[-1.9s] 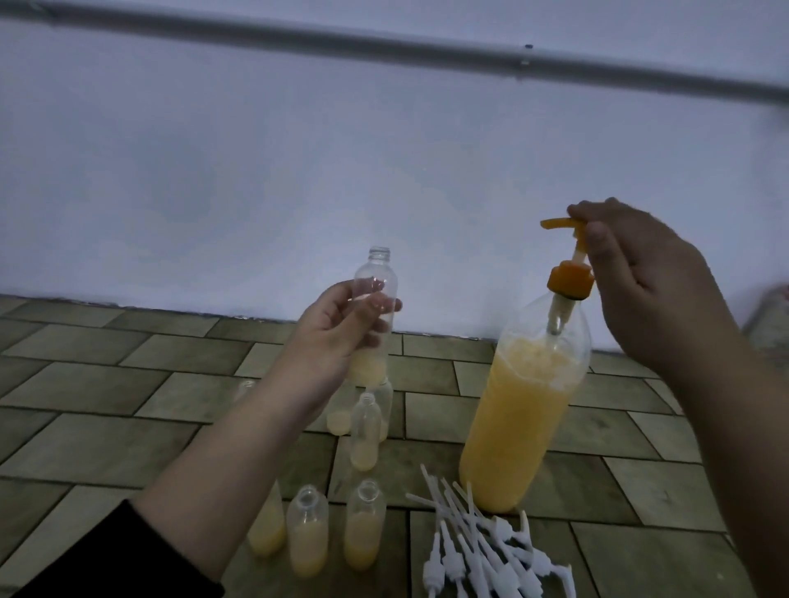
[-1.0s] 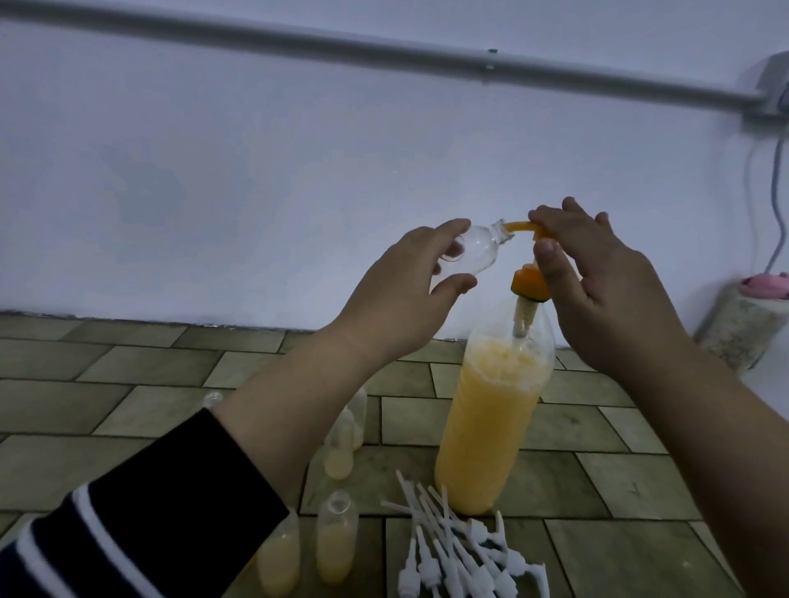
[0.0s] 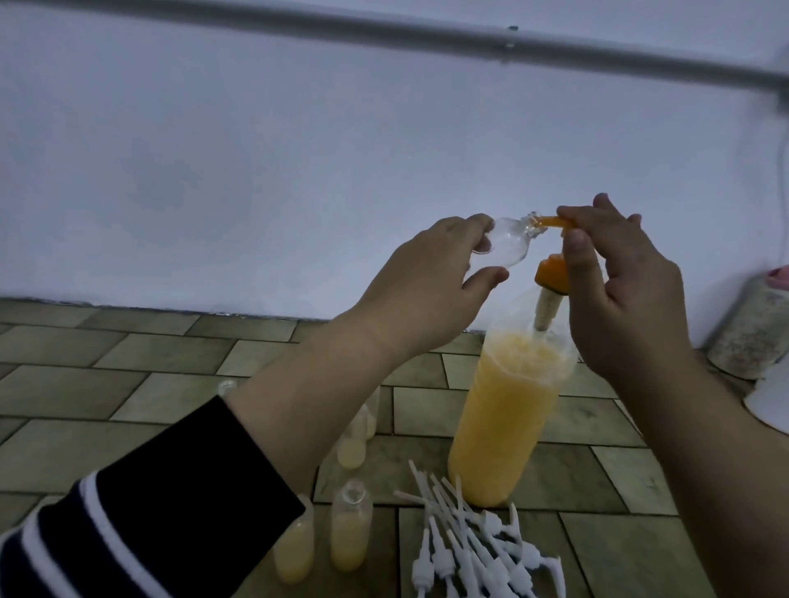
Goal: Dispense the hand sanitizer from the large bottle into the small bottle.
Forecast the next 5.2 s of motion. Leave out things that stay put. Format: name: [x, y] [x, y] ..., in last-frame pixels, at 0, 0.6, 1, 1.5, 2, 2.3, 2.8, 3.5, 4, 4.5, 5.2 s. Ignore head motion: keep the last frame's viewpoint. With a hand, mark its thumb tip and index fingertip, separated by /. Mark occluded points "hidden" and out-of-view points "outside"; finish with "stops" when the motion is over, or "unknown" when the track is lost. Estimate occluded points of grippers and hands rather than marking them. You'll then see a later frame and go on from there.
right hand: [582, 230]/[558, 212] [572, 242]/[552, 221] [572, 226]/[555, 204] [568, 228]/[553, 208] [564, 240]/[546, 220] [562, 237]/[555, 216] [560, 234]/[553, 210] [542, 256]/[548, 226] [539, 249]/[548, 221] [545, 251]/[554, 219] [556, 246]/[546, 225]

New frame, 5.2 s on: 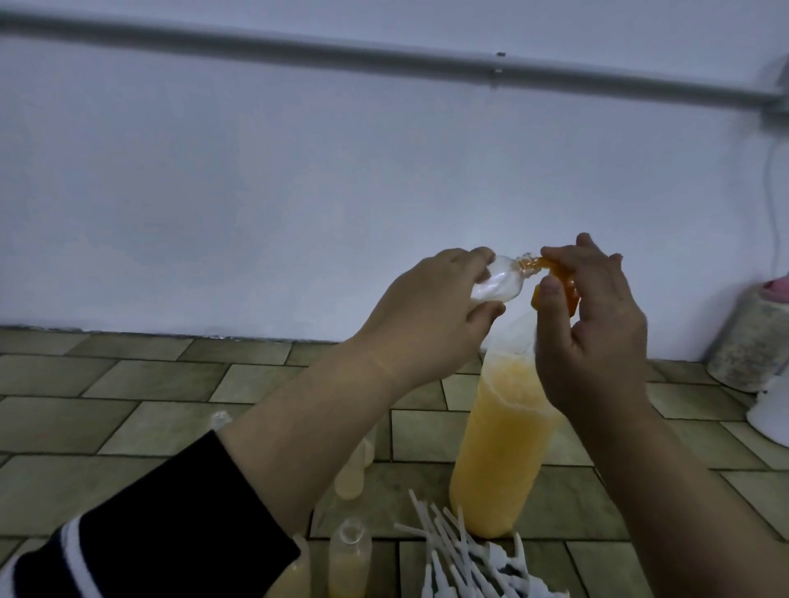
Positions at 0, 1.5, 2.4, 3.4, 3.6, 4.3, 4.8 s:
small clear plastic bottle: [483, 285] [323, 345] [288, 497] [292, 499] [295, 505] stops
left hand: [505, 297]/[501, 247] [352, 322]/[343, 277] [324, 476]/[309, 449] [322, 460]/[311, 438] [319, 413]/[295, 409] [338, 422]/[330, 388] [323, 416]/[326, 395]
right hand: [553, 273]/[542, 250] [572, 252]/[554, 227] [583, 252]/[557, 229] [580, 250]/[554, 231] stops

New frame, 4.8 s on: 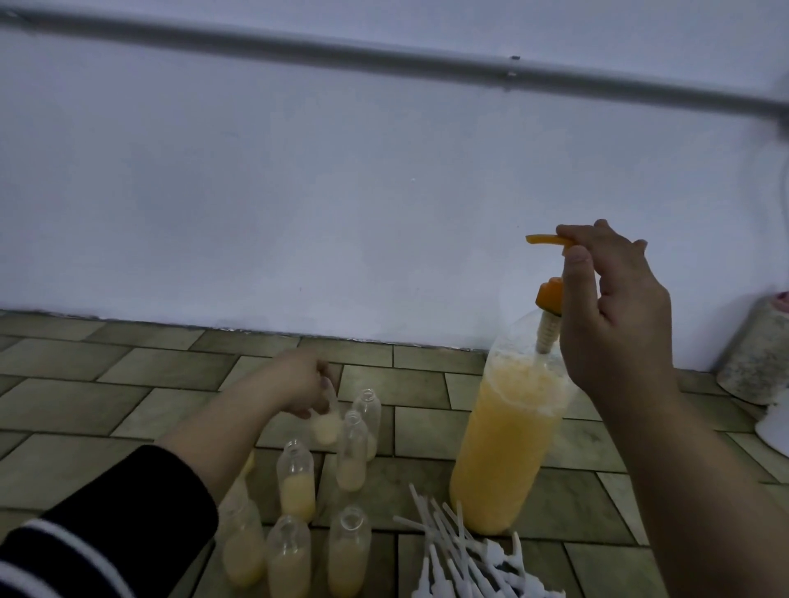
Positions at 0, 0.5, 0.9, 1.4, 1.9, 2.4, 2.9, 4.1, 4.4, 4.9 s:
small clear plastic bottle: [324, 408] [326, 313] [413, 320] [466, 274] [495, 259] [486, 262] [487, 263] [496, 270] [489, 275] [492, 280]
left hand: [327, 408]/[331, 388] [325, 292]/[328, 288] [427, 301]/[428, 276] [493, 280]/[485, 233] [523, 266]/[506, 202] [514, 270]/[497, 211] [510, 265]/[498, 237] [522, 269]/[510, 232] [517, 274]/[502, 244] [519, 281]/[506, 251]
right hand: [580, 251]/[556, 231] [580, 250]/[556, 230] [581, 249]/[556, 228] [578, 250]/[555, 229] [575, 251]/[556, 225] [576, 252]/[556, 228] [565, 254]/[552, 229] [558, 270]/[558, 237] [551, 273]/[548, 244] [562, 275]/[553, 250]

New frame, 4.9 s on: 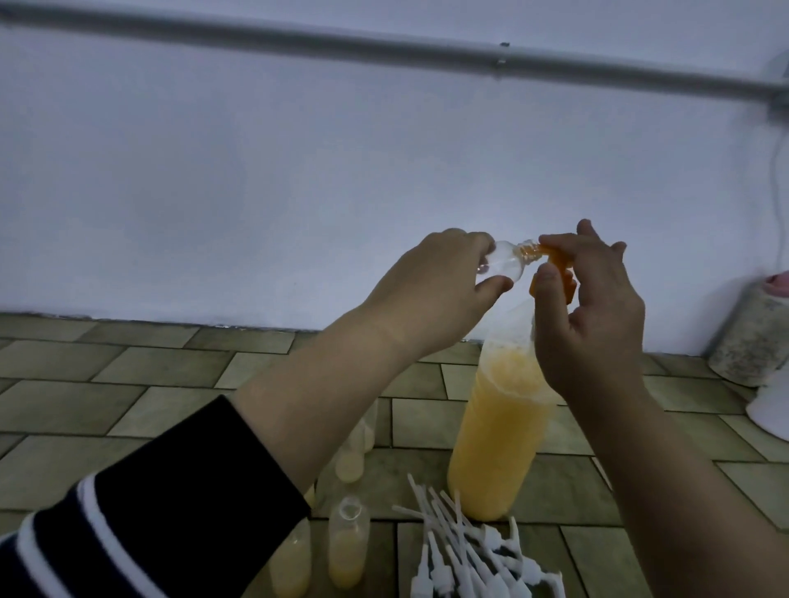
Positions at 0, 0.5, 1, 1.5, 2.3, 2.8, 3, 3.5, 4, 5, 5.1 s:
left hand: [511, 269]/[498, 239] [508, 271]/[494, 244] [510, 276]/[498, 251] [514, 273]/[501, 249] [512, 261]/[496, 233] [514, 266]/[501, 241] [514, 259]/[501, 236] [515, 258]/[500, 231] [512, 256]/[499, 235] [511, 263]/[499, 234] [511, 252]/[499, 226]
right hand: [553, 262]/[544, 237] [537, 266]/[534, 240] [538, 271]/[539, 243] [534, 271]/[542, 241] [542, 259]/[540, 232] [555, 264]/[546, 233] [552, 259]/[545, 227] [548, 256]/[550, 225] [546, 250]/[541, 224] [552, 259]/[544, 232] [563, 247]/[548, 222]

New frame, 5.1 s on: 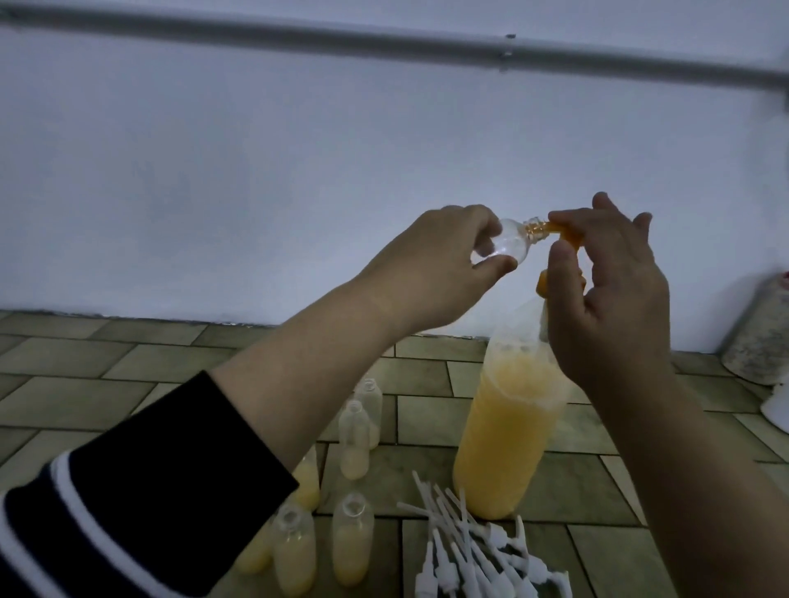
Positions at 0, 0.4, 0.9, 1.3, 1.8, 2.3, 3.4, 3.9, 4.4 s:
small clear plastic bottle: [489, 249] [394, 308] [311, 401] [298, 426] [293, 421] [293, 421] [293, 421] [293, 421] hidden
small clear plastic bottle: [354, 440] [354, 440] [354, 440] [354, 440] [354, 440] [356, 447] [472, 310] [495, 265] [490, 267]
left hand: [516, 247]/[503, 221] [411, 263]/[398, 249] [333, 370]/[322, 366] [305, 416]/[302, 394] [334, 391]/[334, 368] [365, 428]/[357, 396] [480, 299]/[478, 280] [512, 278]/[491, 219] [507, 282]/[498, 230]
right hand: [568, 242]/[554, 216] [577, 233]/[557, 209] [573, 232]/[560, 209] [574, 234]/[559, 212] [571, 234]/[559, 210] [570, 236]/[559, 211] [576, 239]/[549, 211] [570, 241]/[552, 212] [547, 259]/[550, 226]

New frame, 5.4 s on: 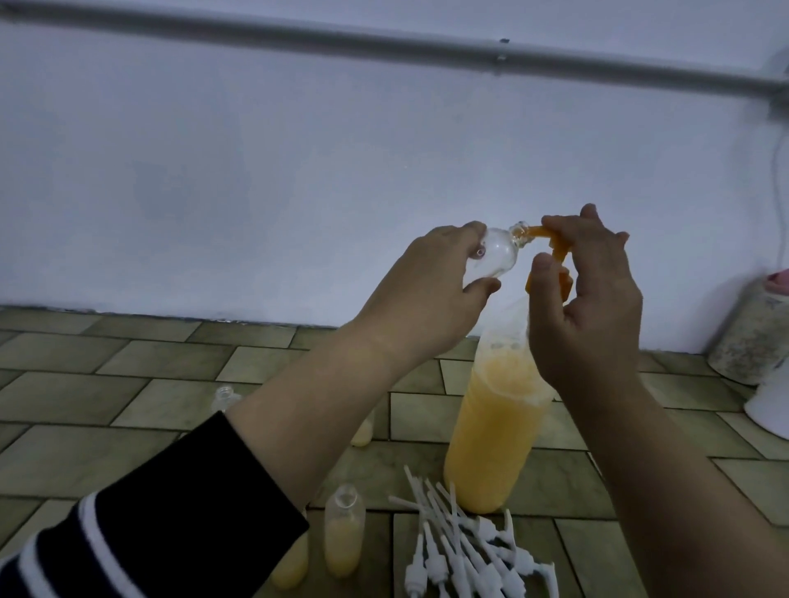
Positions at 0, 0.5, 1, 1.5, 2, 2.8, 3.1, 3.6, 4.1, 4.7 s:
small clear plastic bottle: [481, 261] [485, 259] [479, 256] [481, 256] [479, 255] [475, 272] [480, 257] [480, 257] [481, 259] [391, 357]
left hand: [500, 271]/[491, 231] [505, 269]/[497, 231] [498, 266]/[491, 227] [502, 266]/[495, 225] [498, 267]/[487, 229] [494, 281]/[488, 245] [498, 267]/[492, 230] [500, 269]/[492, 233] [503, 271]/[494, 229] [423, 353]/[402, 318]
right hand: [548, 253]/[544, 221] [565, 246]/[550, 217] [555, 240]/[541, 213] [561, 243]/[545, 218] [553, 242]/[543, 215] [549, 264]/[535, 238] [550, 248]/[543, 220] [546, 247]/[543, 219] [552, 247]/[546, 218] [559, 238]/[545, 213]

